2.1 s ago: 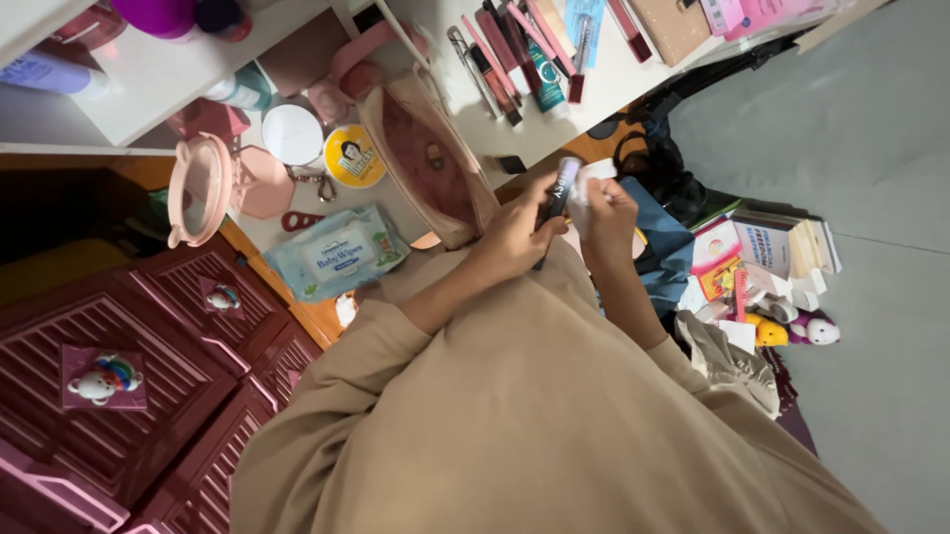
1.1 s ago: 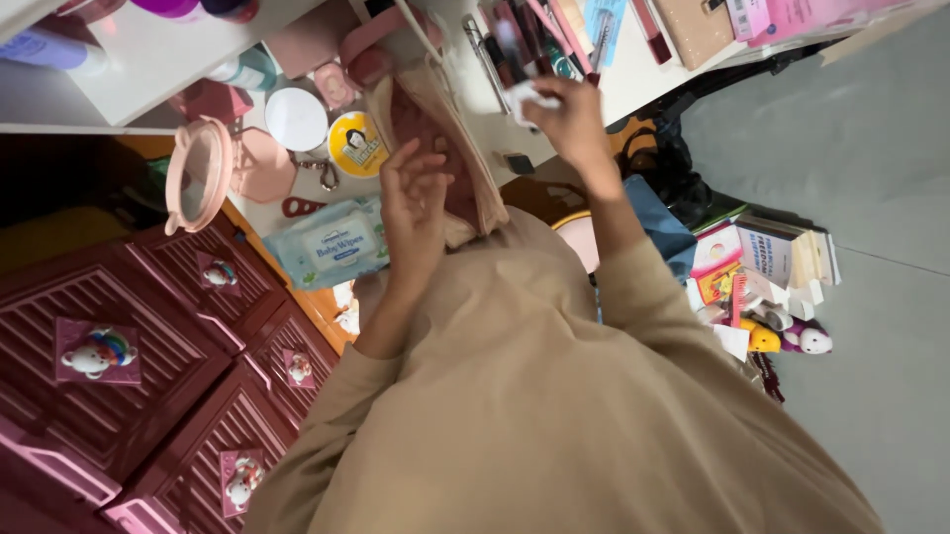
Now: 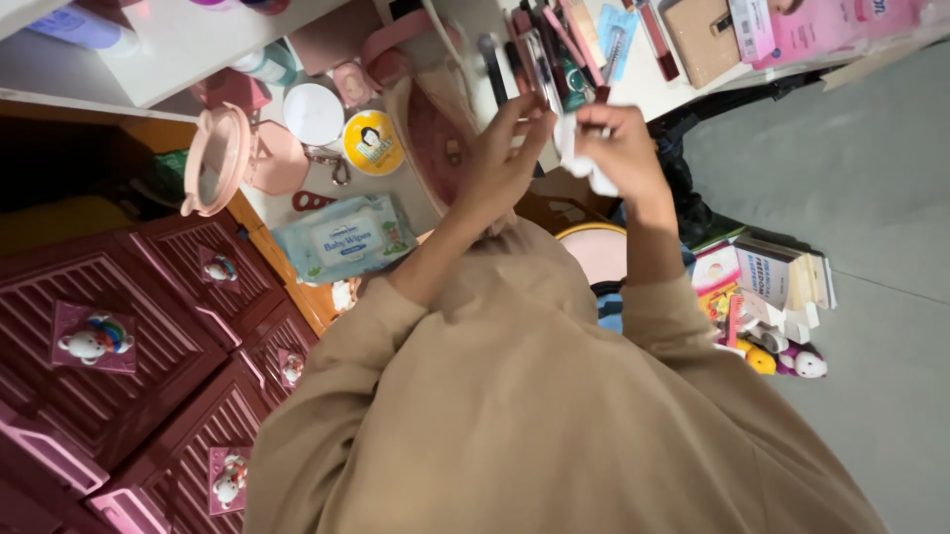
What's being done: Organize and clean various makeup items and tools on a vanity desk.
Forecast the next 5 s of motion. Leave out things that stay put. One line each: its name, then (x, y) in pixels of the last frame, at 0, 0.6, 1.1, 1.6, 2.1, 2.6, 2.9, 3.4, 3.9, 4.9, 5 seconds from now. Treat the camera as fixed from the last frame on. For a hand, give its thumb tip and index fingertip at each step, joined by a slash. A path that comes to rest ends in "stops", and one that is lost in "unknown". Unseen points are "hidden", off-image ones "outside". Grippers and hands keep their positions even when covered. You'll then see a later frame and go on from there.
slim silver makeup tube: (543, 77) (659, 117) (628, 147) (629, 157) (629, 168) (578, 134) (582, 147) (580, 141) (561, 167) (537, 164) (523, 152)
crumpled white wet wipe: (582, 154) (659, 170) (669, 165) (663, 168) (676, 143) (600, 172) (608, 201) (598, 182) (572, 212) (575, 233) (594, 164)
left hand: (548, 126)/(542, 102) (626, 150)/(612, 135) (619, 172)/(603, 152) (612, 197)/(622, 172) (593, 213)/(597, 184) (595, 129)/(578, 118) (590, 107)/(601, 97) (586, 117)/(595, 104) (566, 148)/(572, 145) (528, 156)/(512, 120) (516, 143)/(504, 115)
right hand: (572, 138)/(568, 128) (670, 161)/(653, 131) (674, 157)/(658, 126) (654, 156)/(636, 144) (673, 138)/(653, 129) (594, 183)/(583, 168) (598, 202)/(583, 173) (603, 184)/(581, 179) (587, 212)/(572, 213) (569, 202)/(563, 203) (596, 147)/(586, 152)

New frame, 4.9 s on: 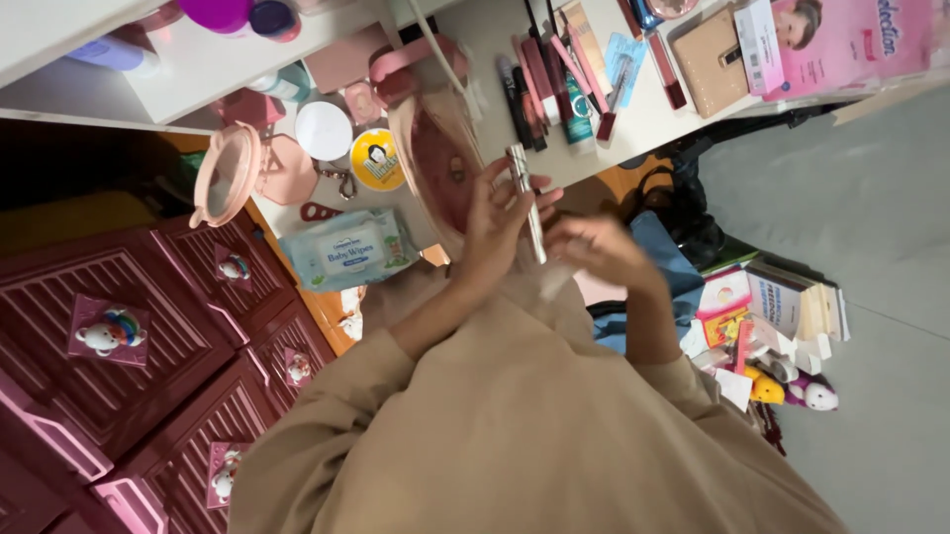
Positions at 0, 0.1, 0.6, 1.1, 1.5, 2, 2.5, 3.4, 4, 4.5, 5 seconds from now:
slim silver makeup tube: (527, 203) (514, 191) (441, 190) (523, 126) (657, 134) (629, 189) (649, 206) (608, 233) (606, 245) (580, 282) (579, 270)
crumpled white wet wipe: (558, 273) (580, 209) (571, 191) (559, 168) (547, 145) stops
crumpled white tissue: hidden hidden hidden (595, 128) (649, 192) (643, 175) (659, 188) (610, 241) (612, 244) (593, 250) (580, 268)
left hand: (520, 193)/(508, 158) (510, 181)/(501, 152) (467, 207)/(459, 194) (576, 166)/(523, 120) (622, 169)/(631, 132) (602, 229)/(605, 199) (605, 271)/(613, 247) (614, 210)/(622, 191) (620, 249)/(614, 228) (599, 227)/(603, 210) (588, 250)/(593, 250)
right hand: (560, 238)/(555, 238) (589, 186)/(580, 190) (479, 70)/(492, 52) (643, 127)/(633, 118) (695, 212)/(673, 199) (670, 170)/(641, 150) (686, 175)/(653, 160) (628, 210)/(588, 226) (628, 215)/(602, 217) (612, 228)/(579, 223) (586, 260)/(561, 278)

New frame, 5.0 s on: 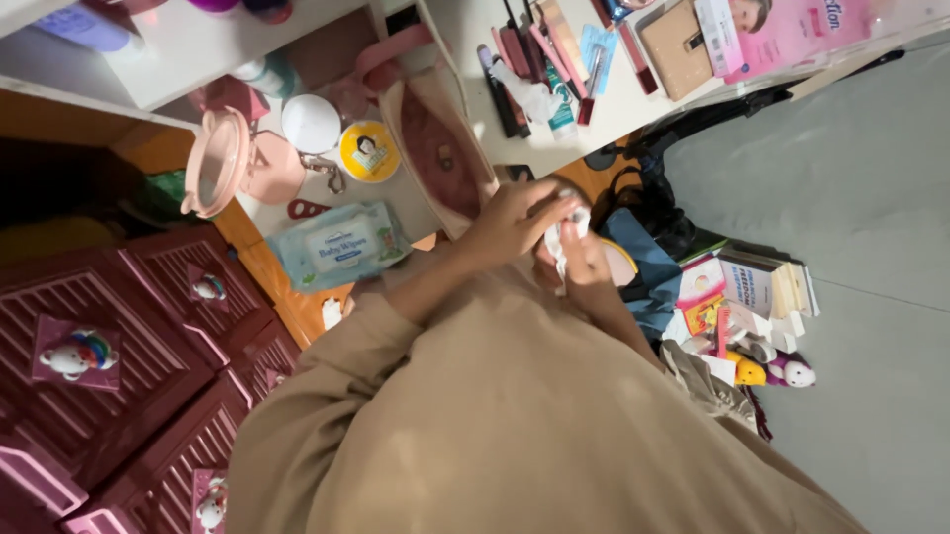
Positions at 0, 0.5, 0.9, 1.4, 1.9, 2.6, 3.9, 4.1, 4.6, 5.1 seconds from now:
slim silver makeup tube: (564, 237) (566, 155) (590, 133) (561, 168) (516, 168) (395, 146) (431, 180) (426, 171) (435, 178) (435, 178)
crumpled white tissue: (564, 237) (568, 231) (589, 202) (570, 196) (517, 222) (572, 209) (533, 167) (530, 159) (586, 152) (596, 147)
beige foundation bottle with black cap: (508, 172) (508, 172) (508, 172) (508, 172) (508, 172) (508, 172) (508, 172) (505, 155) (538, 147) (538, 155)
left hand: (571, 213)/(575, 216) (545, 91)/(573, 96) (560, 82)/(596, 77) (563, 126)/(573, 137) (521, 154)/(518, 156) (423, 148)/(424, 145) (474, 215)/(469, 208) (470, 206)/(467, 196) (534, 175)/(531, 132) (548, 180)/(554, 167)
right hand: (569, 228)/(547, 250) (580, 223)/(561, 212) (615, 200)/(614, 156) (584, 162)/(553, 196) (520, 208)/(511, 202) (577, 185)/(567, 187) (510, 165)/(527, 137) (514, 157)/(521, 129) (566, 126)/(557, 125) (579, 141)/(578, 112)

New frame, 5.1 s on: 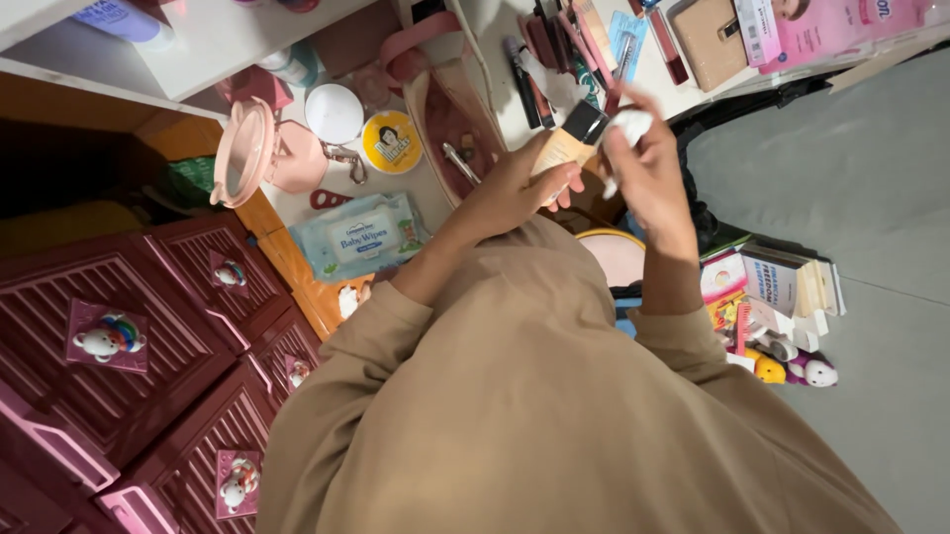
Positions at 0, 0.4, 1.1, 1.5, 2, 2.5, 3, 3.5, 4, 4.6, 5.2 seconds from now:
crumpled white tissue: (625, 136) (610, 138) (586, 139) (565, 210) (587, 151) (572, 149) (559, 135) (530, 179) hidden hidden hidden
beige foundation bottle with black cap: (567, 145) (553, 170) (554, 166) (516, 137) (534, 172) (549, 177) (544, 168) (489, 153) (469, 134) hidden hidden
left hand: (574, 170)/(580, 156) (563, 200)/(564, 140) (542, 143)/(567, 150) (512, 125)/(527, 115) (536, 154)/(521, 150) (538, 155)/(533, 156) (552, 164)/(538, 155) (468, 152)/(465, 146) (435, 192)/(403, 168) (439, 190)/(408, 168) (448, 191)/(415, 168)
right hand: (607, 130)/(608, 99) (580, 136)/(558, 112) (570, 166)/(571, 155) (578, 197)/(572, 187) (599, 142)/(603, 107) (577, 165)/(563, 146) (571, 144)/(560, 132) (513, 177)/(511, 159) (471, 149)/(489, 140) (455, 161)/(454, 149) (453, 143)/(451, 141)

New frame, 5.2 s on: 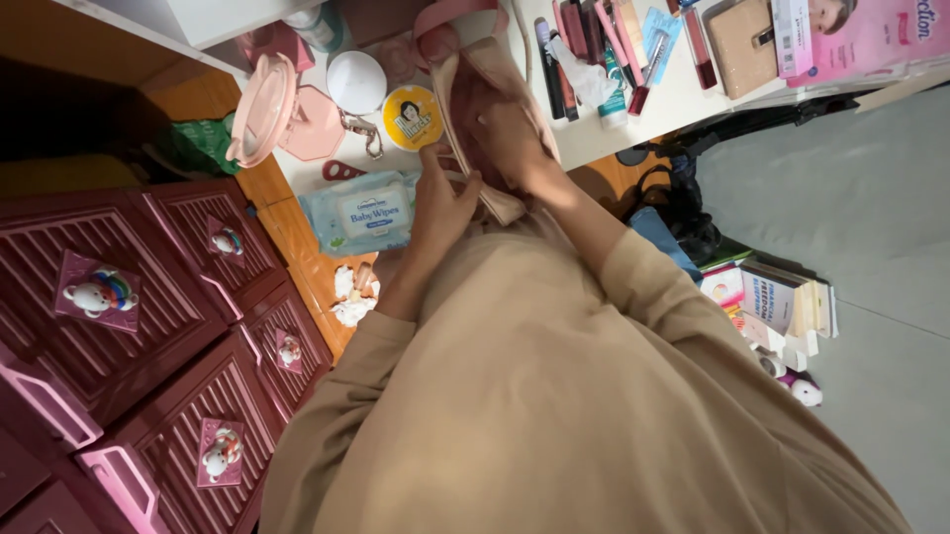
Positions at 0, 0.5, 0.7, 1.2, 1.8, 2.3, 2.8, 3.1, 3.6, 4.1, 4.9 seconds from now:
pink makeup pouch: (491, 129) (491, 135) (486, 135) (485, 132) (576, 205) stops
white tissue sheet: hidden hidden hidden hidden hidden hidden hidden hidden (713, 316) (672, 316) (797, 340)
white tissue sheet: hidden hidden hidden hidden hidden hidden hidden hidden (713, 316) (667, 317) (775, 344)
left hand: (478, 174)/(447, 147) (480, 173)/(441, 135) (472, 173)/(434, 138) (473, 171)/(446, 161) (479, 169)/(476, 196) (522, 201)/(529, 210) (563, 216)/(578, 211) (631, 258)/(640, 243) (676, 322)/(691, 296) (679, 317)/(688, 300) (710, 328)/(705, 309)
right hand: (484, 127)/(481, 125) (569, 112)/(565, 112) (575, 115)/(562, 105) (540, 103)/(544, 92) (637, 214)/(637, 208) (565, 339)/(571, 336) (605, 362)/(616, 363) (661, 369)/(675, 372) (628, 357)/(631, 358) (622, 324)/(620, 322) (719, 373)/(722, 372)

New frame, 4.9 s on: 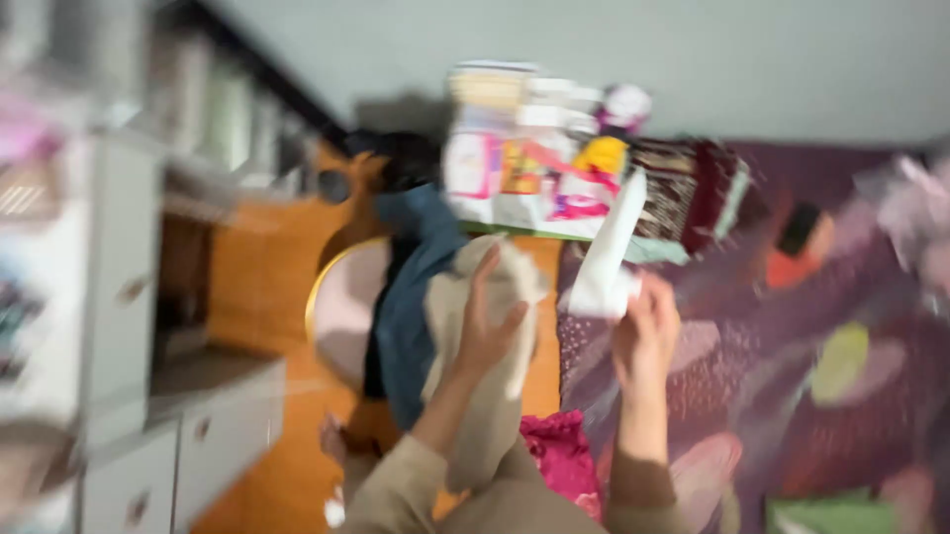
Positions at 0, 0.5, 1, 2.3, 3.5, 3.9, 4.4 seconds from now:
crumpled white wet wipe: (218, 80) (218, 80) (218, 80) (218, 80) (218, 80) (173, 172) outside
white tissue sheet: (609, 255) outside outside outside (283, 357) (360, 425) (311, 479)
white tissue sheet: (609, 255) outside outside (462, 290) (368, 504) stops
left hand: (517, 296)/(493, 255) outside/(400, 505) outside outside outside (31, 372)/(34, 367) outside
right hand: (630, 294)/(639, 275) (445, 523)/(441, 478) outside/(319, 491) (487, 279)/(489, 272) (280, 392)/(292, 371) (380, 442)/(346, 440) (230, 505)/(230, 481)

